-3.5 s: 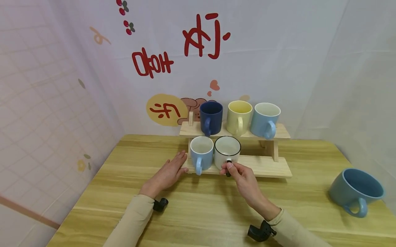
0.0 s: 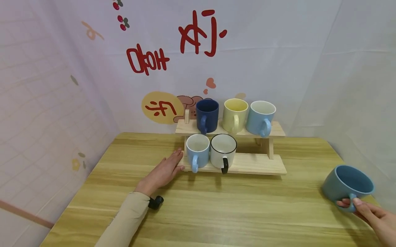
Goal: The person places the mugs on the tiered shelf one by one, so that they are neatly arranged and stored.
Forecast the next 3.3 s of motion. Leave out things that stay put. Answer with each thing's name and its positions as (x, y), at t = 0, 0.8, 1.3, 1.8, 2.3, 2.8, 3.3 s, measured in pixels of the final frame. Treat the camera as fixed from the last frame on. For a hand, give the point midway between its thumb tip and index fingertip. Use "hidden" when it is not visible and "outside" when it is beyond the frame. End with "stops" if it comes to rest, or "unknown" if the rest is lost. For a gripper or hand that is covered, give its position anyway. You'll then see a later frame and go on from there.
large teal-blue mug: (348, 186) (347, 183) (337, 175) (326, 167) (307, 161) (287, 158) (272, 157)

